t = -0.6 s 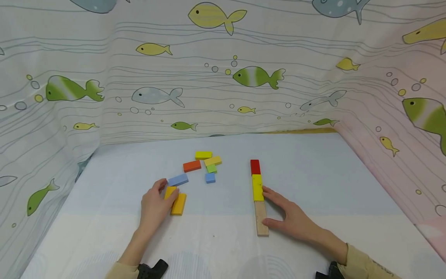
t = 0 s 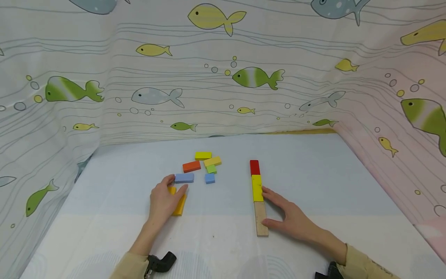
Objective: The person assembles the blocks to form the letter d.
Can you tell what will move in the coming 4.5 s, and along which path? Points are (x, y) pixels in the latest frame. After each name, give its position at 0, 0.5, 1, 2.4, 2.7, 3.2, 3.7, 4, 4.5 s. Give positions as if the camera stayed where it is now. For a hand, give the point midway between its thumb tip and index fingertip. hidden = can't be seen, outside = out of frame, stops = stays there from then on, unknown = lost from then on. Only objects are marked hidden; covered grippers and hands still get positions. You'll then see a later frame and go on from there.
long light blue block: (184, 178) (189, 177) (189, 177) (196, 169) (203, 168) (211, 166) (222, 164) (228, 164) (234, 162)
left hand: (174, 181) (182, 178) (184, 177) (190, 170) (196, 168) (204, 166) (215, 164) (221, 165) (228, 163)

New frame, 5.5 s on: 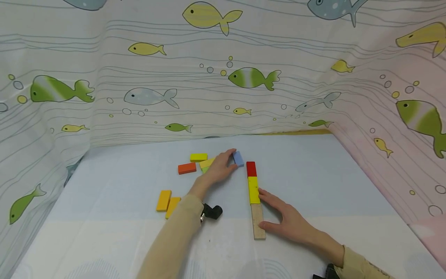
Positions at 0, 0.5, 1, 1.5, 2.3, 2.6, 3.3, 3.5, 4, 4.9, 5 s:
long light blue block: (238, 159) (240, 156) (242, 155) (244, 155) (248, 154) stops
left hand: (233, 158) (235, 155) (236, 154) (238, 154) (240, 154) (241, 154) (242, 155) (242, 155) (241, 155) (226, 157) (222, 157)

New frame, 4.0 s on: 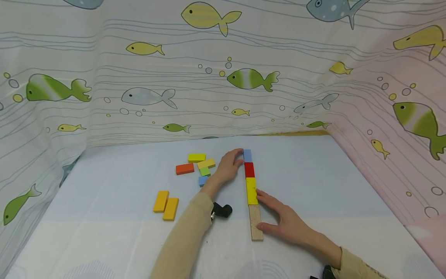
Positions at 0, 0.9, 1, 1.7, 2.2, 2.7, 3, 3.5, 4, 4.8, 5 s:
orange-yellow rectangular block: (161, 201) (161, 201) (161, 201) (161, 201) (161, 201) (161, 202) (161, 203) (155, 211) (156, 218) stops
left hand: (239, 156) (224, 157) (220, 158) (188, 164) (170, 174) (161, 199) (156, 204) (147, 212) (148, 215) stops

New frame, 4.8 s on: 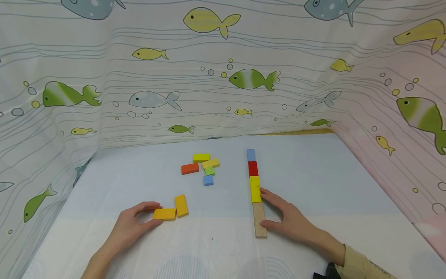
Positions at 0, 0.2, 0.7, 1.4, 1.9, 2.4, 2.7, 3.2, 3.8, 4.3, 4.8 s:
orange-yellow rectangular block: (164, 214) (164, 213) (171, 207) (191, 197) (208, 192) (220, 190) (226, 187) (230, 184) (234, 178) (237, 178) (238, 178)
left hand: (157, 214) (155, 213) (162, 209) (183, 198) (199, 193) (212, 190) (218, 188) (223, 185) (224, 179) (227, 179) (228, 179)

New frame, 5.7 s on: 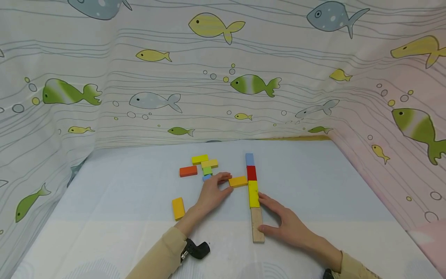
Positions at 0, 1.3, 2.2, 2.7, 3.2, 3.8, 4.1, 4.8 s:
orange-yellow rectangular block: (178, 208) (178, 208) (178, 208) (178, 208) (180, 208) (184, 206) stops
left hand: (228, 182) (204, 182) (173, 199) (170, 209) (175, 209) stops

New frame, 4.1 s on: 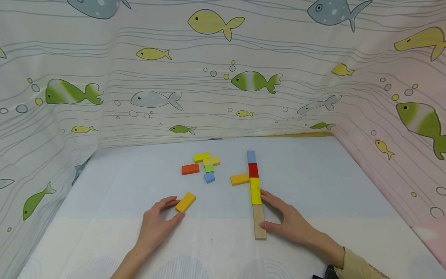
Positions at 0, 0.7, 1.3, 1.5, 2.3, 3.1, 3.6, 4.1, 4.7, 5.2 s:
orange-yellow rectangular block: (185, 202) (188, 201) (195, 198) (198, 197) (206, 194) (214, 190) (218, 188) (220, 186) stops
left hand: (175, 207) (177, 206) (185, 203) (188, 202) (196, 198) (205, 194) (210, 192) (212, 189) stops

